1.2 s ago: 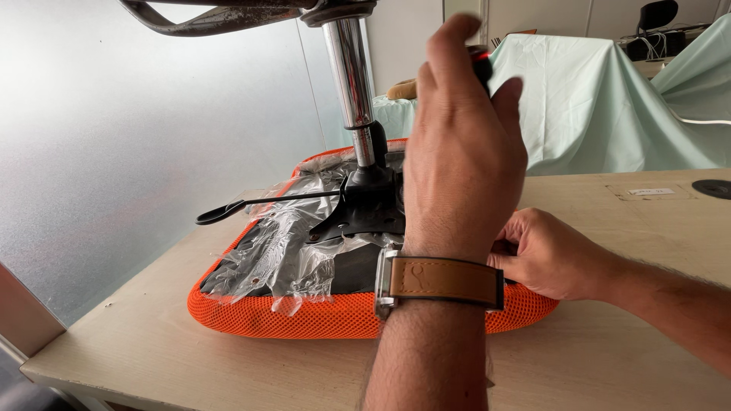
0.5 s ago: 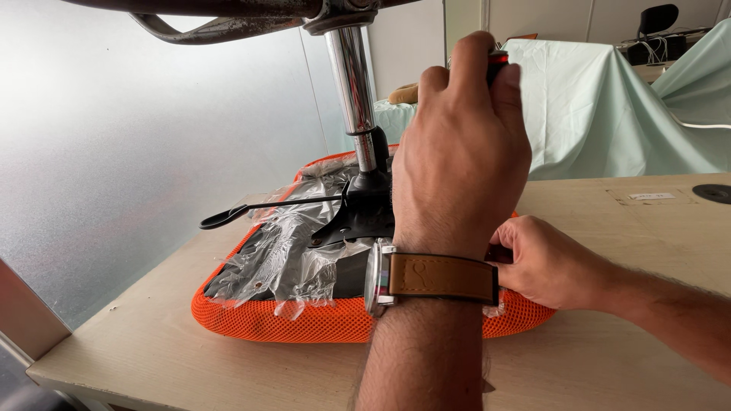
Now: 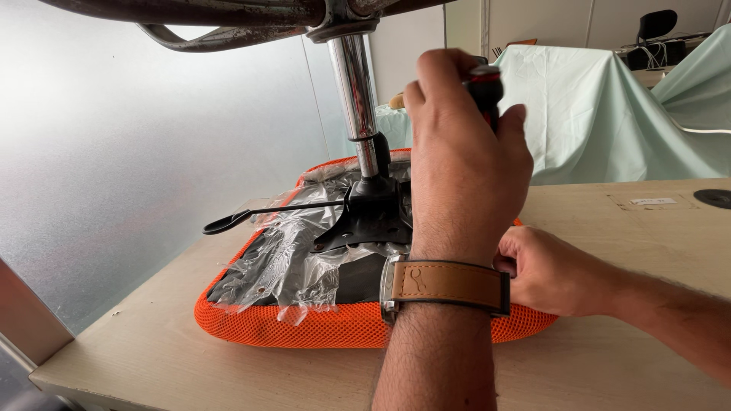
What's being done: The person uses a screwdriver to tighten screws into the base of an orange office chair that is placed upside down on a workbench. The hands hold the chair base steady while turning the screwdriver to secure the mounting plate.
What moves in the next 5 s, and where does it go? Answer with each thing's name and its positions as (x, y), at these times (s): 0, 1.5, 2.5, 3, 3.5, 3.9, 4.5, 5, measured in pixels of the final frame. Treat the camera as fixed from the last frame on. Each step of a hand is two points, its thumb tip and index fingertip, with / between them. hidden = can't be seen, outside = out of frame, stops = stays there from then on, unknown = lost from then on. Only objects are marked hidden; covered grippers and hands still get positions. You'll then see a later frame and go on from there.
black and red screwdriver: (484, 96) (454, 110) (467, 116) (455, 118) (427, 104) (451, 103) (456, 90) (462, 88)
left hand: (521, 103)/(464, 57) (477, 96)/(445, 76) (494, 110)/(466, 93) (483, 110)/(457, 94) (454, 93)/(427, 79) (478, 94)/(451, 79) (488, 83)/(457, 68) (492, 78)/(459, 64)
right hand: (465, 296)/(455, 281) (482, 281)/(478, 270) (480, 262)/(476, 268) (469, 273)/(464, 275) (476, 283)/(469, 278) (475, 288)/(478, 283) (473, 284)/(471, 288) (484, 283)/(471, 277)

